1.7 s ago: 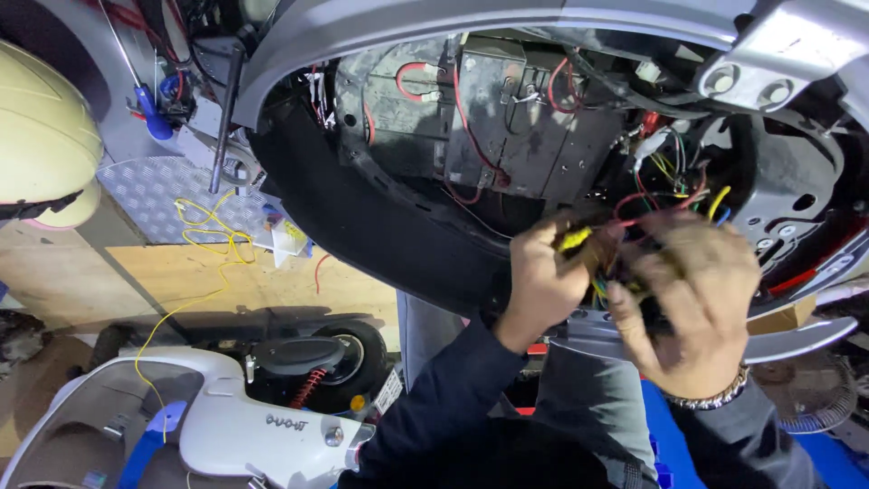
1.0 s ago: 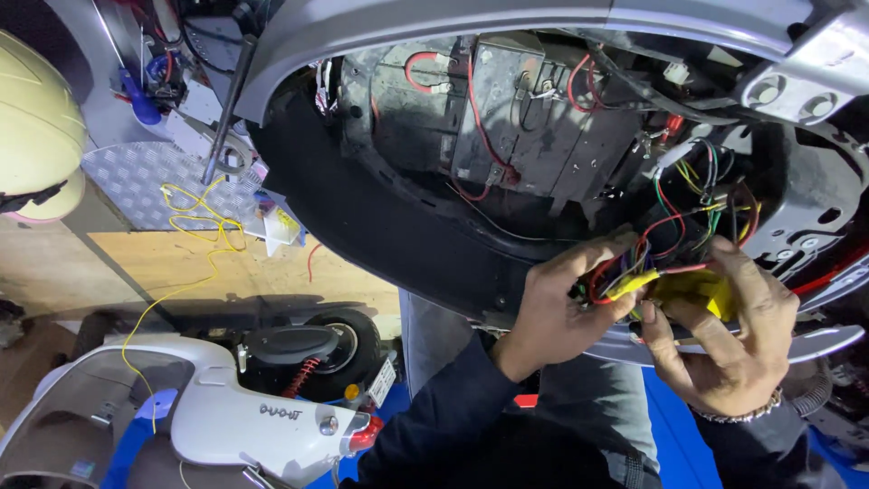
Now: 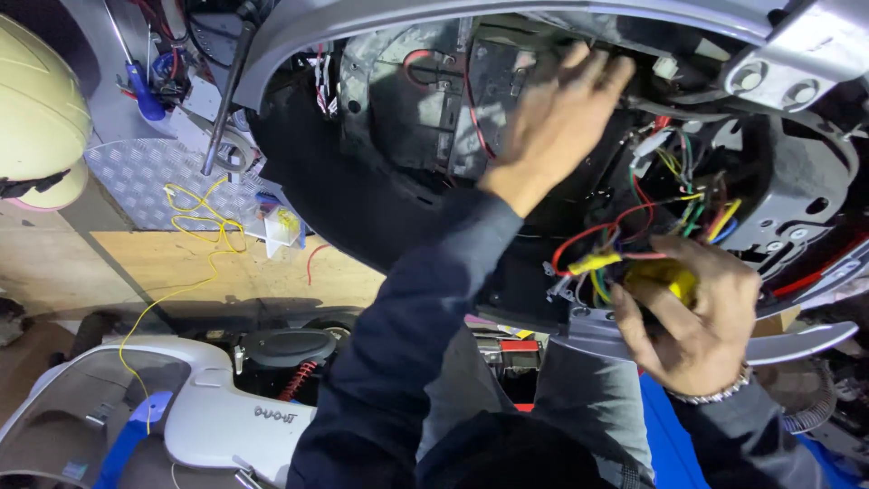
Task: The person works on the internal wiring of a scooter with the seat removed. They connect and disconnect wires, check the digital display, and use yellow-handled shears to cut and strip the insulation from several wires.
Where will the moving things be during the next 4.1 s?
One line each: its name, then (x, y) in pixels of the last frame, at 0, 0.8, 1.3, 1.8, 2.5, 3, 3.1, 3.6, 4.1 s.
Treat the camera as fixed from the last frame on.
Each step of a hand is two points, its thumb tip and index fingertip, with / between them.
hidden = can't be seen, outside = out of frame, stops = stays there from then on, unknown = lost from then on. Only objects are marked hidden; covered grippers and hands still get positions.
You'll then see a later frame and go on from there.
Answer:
black cable with white connector: (638, 103) (605, 223) (611, 227) (614, 236) (607, 248) (523, 215) (480, 224) hidden hidden
yellow terminal box with wire bundle: (656, 278) (575, 204) stops
left hand: (583, 99)/(626, 59) (631, 261)/(635, 205) (607, 256)/(603, 197) (604, 261)/(604, 205) (607, 259)/(614, 244) (509, 242)/(488, 202) (449, 246)/(440, 219) (317, 310)/(322, 303) (310, 200)/(294, 199)
right hand: (618, 287)/(635, 289) (641, 238)/(647, 217) (653, 241)/(652, 230) (661, 249)/(657, 240) (674, 268)/(689, 270) (515, 295)/(510, 291) (482, 293)/(477, 288) (336, 327)/(339, 314) (312, 240)/(310, 230)

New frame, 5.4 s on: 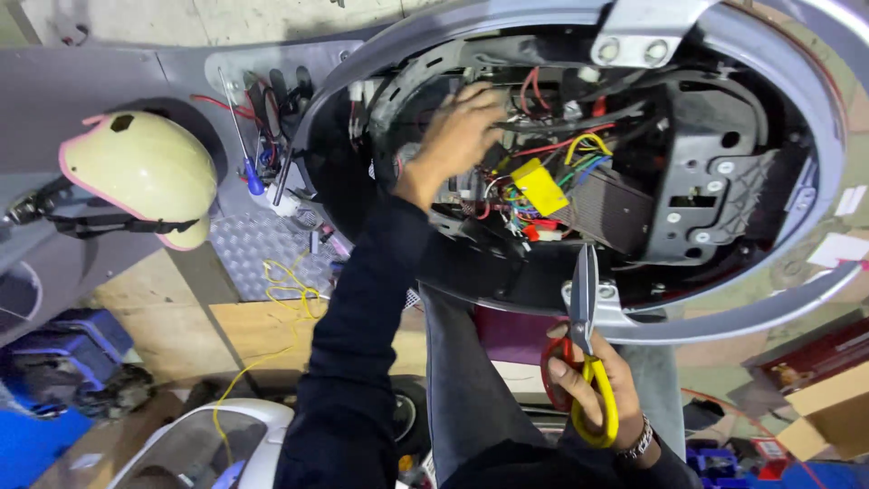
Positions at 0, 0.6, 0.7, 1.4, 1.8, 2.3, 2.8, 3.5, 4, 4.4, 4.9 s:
shears with yellow and red handles: (581, 350) (749, 369) (733, 371) (700, 363) (679, 362) (661, 360) (627, 331) (641, 344) stops
black cable with white connector: (523, 125) (645, 246) (642, 252) (637, 261) (661, 260) (653, 258) (600, 243) (617, 251) (634, 254) (643, 248) (650, 246)
left hand: (503, 134)/(508, 118) (638, 275)/(656, 248) (639, 284)/(655, 251) (628, 299)/(647, 249) (648, 292)/(681, 253) (633, 290)/(673, 253) (600, 277)/(603, 243) (607, 279)/(624, 246) (617, 279)/(646, 255) (619, 275)/(649, 256) (630, 272)/(639, 262)
right hand: (552, 365)/(553, 338) (752, 397)/(722, 419) (739, 394)/(699, 413) (705, 382)/(647, 379) (657, 363)/(626, 366) (641, 354)/(616, 371) (612, 340)/(583, 332) (634, 361)/(593, 356) (622, 349)/(591, 355) (619, 348)/(590, 364) (630, 343)/(591, 353)

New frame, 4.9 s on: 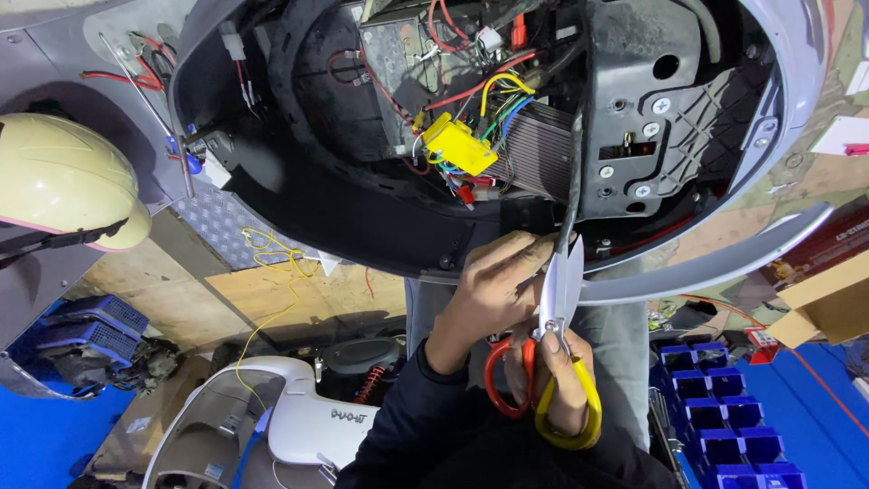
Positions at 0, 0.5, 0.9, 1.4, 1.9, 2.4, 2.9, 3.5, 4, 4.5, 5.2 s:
shears with yellow and red handles: (551, 340) (553, 323) (550, 319) (617, 305) (606, 257) (638, 244) (609, 250) (587, 333) (573, 316) (566, 299) (633, 265)
black cable with white connector: (566, 227) (561, 216) (563, 203) (541, 231) (560, 222) (561, 236) (555, 216) (547, 216) (558, 209) (563, 202) (562, 229)
left hand: (546, 259)/(555, 246) (541, 254)/(546, 244) (537, 251)/(539, 240) (563, 272)/(555, 220) (566, 250)/(562, 226) (533, 208)/(540, 199) (563, 245)/(557, 211) (539, 230)/(541, 205) (544, 235)/(550, 216) (544, 236)/(551, 222) (531, 194)/(533, 189)
right hand: (549, 336)/(516, 343) (550, 314)/(510, 331) (545, 309)/(521, 357) (557, 307)/(568, 292) (545, 257)/(585, 234) (573, 254)/(592, 226) (548, 260)/(580, 232) (600, 349)/(539, 347) (583, 322)/(529, 319) (558, 289)/(525, 321) (564, 270)/(590, 246)

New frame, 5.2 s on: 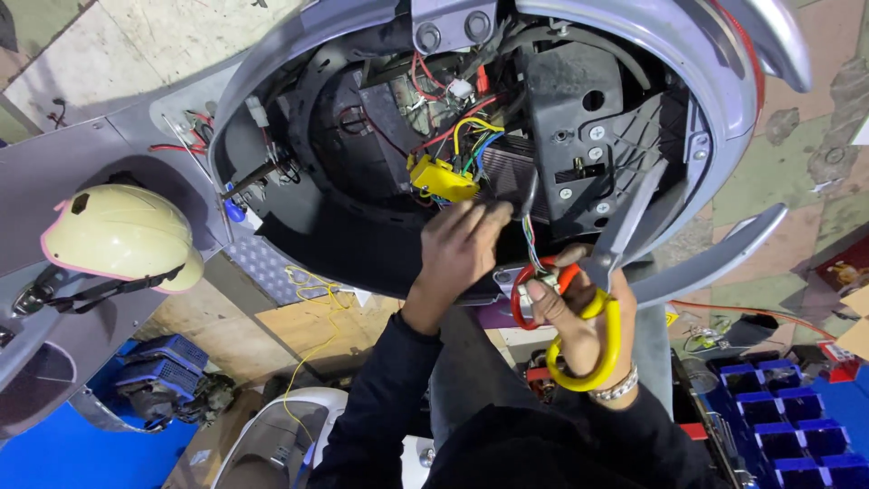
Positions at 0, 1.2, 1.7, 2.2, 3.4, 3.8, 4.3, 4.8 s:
shears with yellow and red handles: (597, 276) (577, 281) (581, 271) (576, 268) (611, 240) (632, 316) (620, 324) (618, 317)
black cable with white connector: (532, 247) (487, 211) (514, 184) (476, 180) (498, 160) (433, 212) (483, 173) (503, 232)
left hand: (500, 218)/(503, 214) (436, 203)/(435, 224) (470, 202)/(469, 221) (481, 207)/(486, 200) (490, 201)/(503, 213) (472, 264)/(465, 239) (477, 188)/(477, 178) (497, 249)/(514, 232)
right hand: (534, 284)/(559, 261) (555, 301)/(582, 281) (558, 286)/(607, 288) (561, 290)/(593, 287) (585, 260)/(608, 264) (602, 350)/(611, 326) (588, 348)/(584, 315) (580, 338)/(581, 310)

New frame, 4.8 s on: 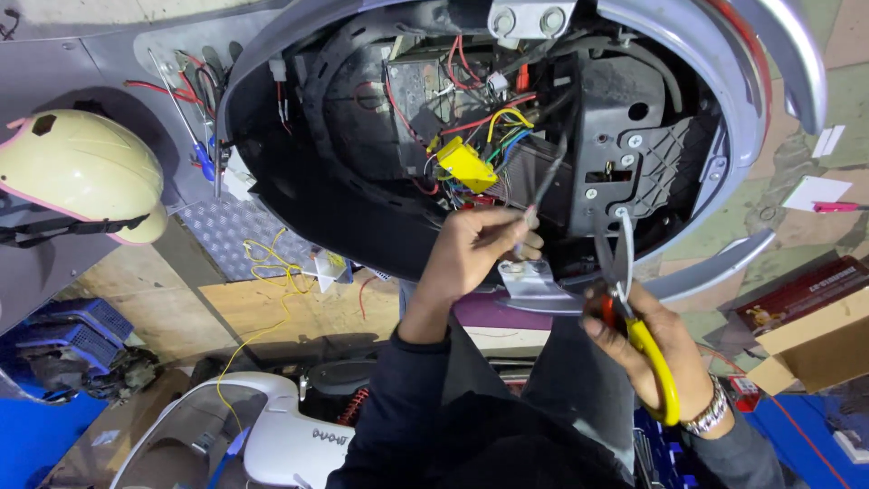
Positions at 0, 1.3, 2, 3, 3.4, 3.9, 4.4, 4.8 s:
shears with yellow and red handles: (625, 310) (607, 286) (583, 274) (580, 208) (590, 209) (591, 211) (585, 281) (548, 285)
black cable with white connector: (531, 217) (550, 255) (527, 250) (511, 229) (516, 202) (523, 197) (485, 183) (472, 190)
left hand: (525, 232)/(540, 220) (540, 255)/(532, 230) (515, 244)/(490, 230) (511, 228)/(518, 217) (504, 208)/(496, 187) (495, 216)/(510, 211) (463, 208)/(476, 195) (453, 210)/(459, 197)
right hand: (588, 326)/(589, 301) (564, 295)/(542, 273) (529, 268)/(526, 277) (523, 220)/(556, 187) (534, 218)/(568, 183) (525, 217)/(557, 193) (558, 302)/(550, 268) (532, 296)/(526, 286)

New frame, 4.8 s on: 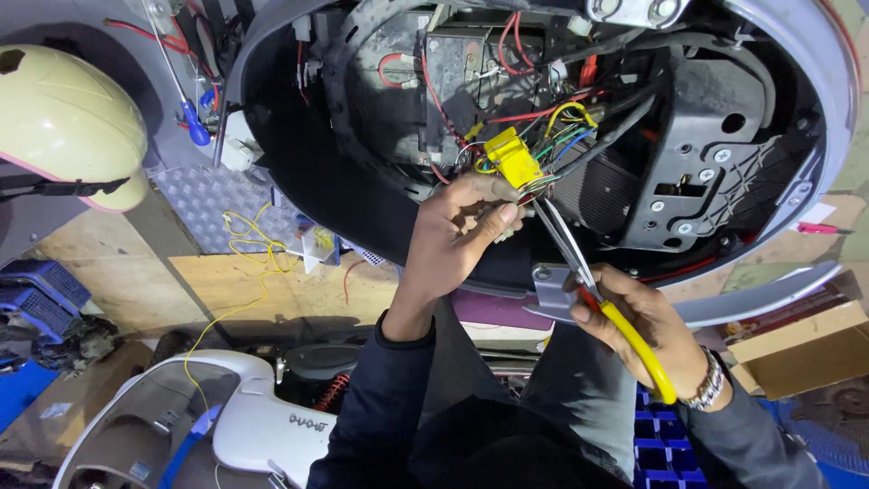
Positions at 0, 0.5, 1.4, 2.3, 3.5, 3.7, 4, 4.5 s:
shears with yellow and red handles: (597, 296) (584, 275) (574, 275) (560, 268) (579, 272) (580, 271) (574, 279) (571, 277)
black cable with white connector: (536, 189) (529, 197) (534, 176) (542, 174) stops
left hand: (514, 210)/(519, 194) (504, 211)/(508, 184) (528, 207)/(523, 196) (518, 200)/(513, 194) (517, 198)/(519, 193) (518, 201)/(521, 191) (524, 193)/(520, 190) (524, 195)/(521, 193)
right hand: (579, 307)/(571, 295) (557, 281)/(556, 274) (549, 283)/(550, 276) (553, 261)/(560, 245) (545, 282)/(549, 283) (548, 284)/(550, 285) (547, 285)/(547, 266) (549, 277)/(549, 260)

